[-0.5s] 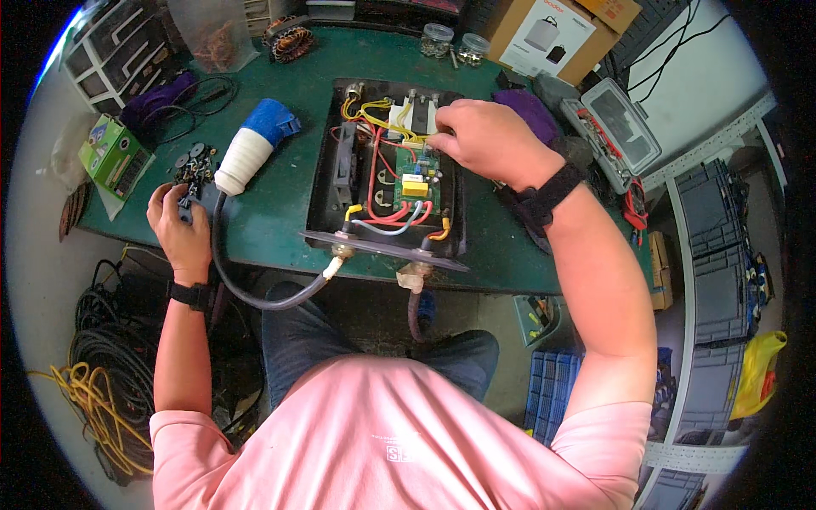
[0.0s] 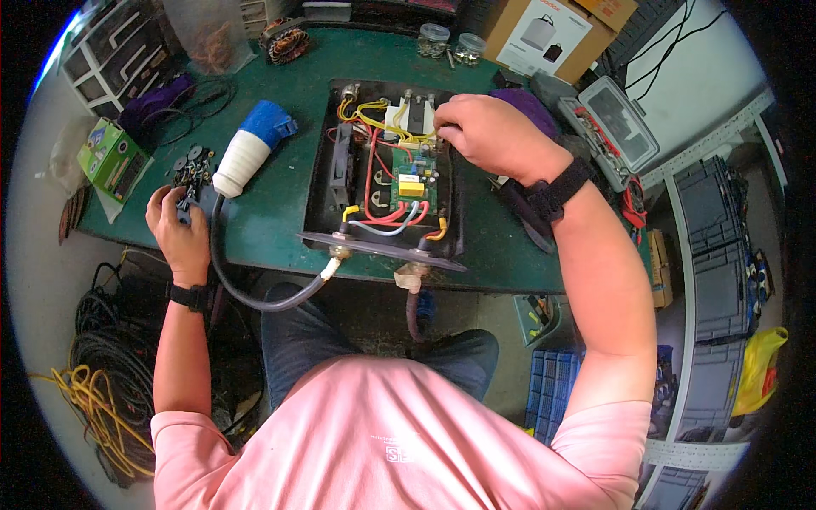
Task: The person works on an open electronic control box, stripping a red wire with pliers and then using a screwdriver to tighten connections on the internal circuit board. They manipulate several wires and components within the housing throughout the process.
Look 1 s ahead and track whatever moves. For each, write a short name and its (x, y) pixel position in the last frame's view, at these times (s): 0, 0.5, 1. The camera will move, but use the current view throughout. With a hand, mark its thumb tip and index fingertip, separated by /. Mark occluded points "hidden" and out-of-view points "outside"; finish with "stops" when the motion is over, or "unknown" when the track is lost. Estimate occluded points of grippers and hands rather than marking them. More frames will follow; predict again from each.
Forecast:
small metal screw: hidden (431, 134) (364, 230)
left hand: (188, 205)/(180, 188) (202, 190)/(197, 173) (362, 244)/(351, 237)
right hand: (443, 130)/(446, 130) (441, 130)/(433, 126) (371, 224)/(369, 213)

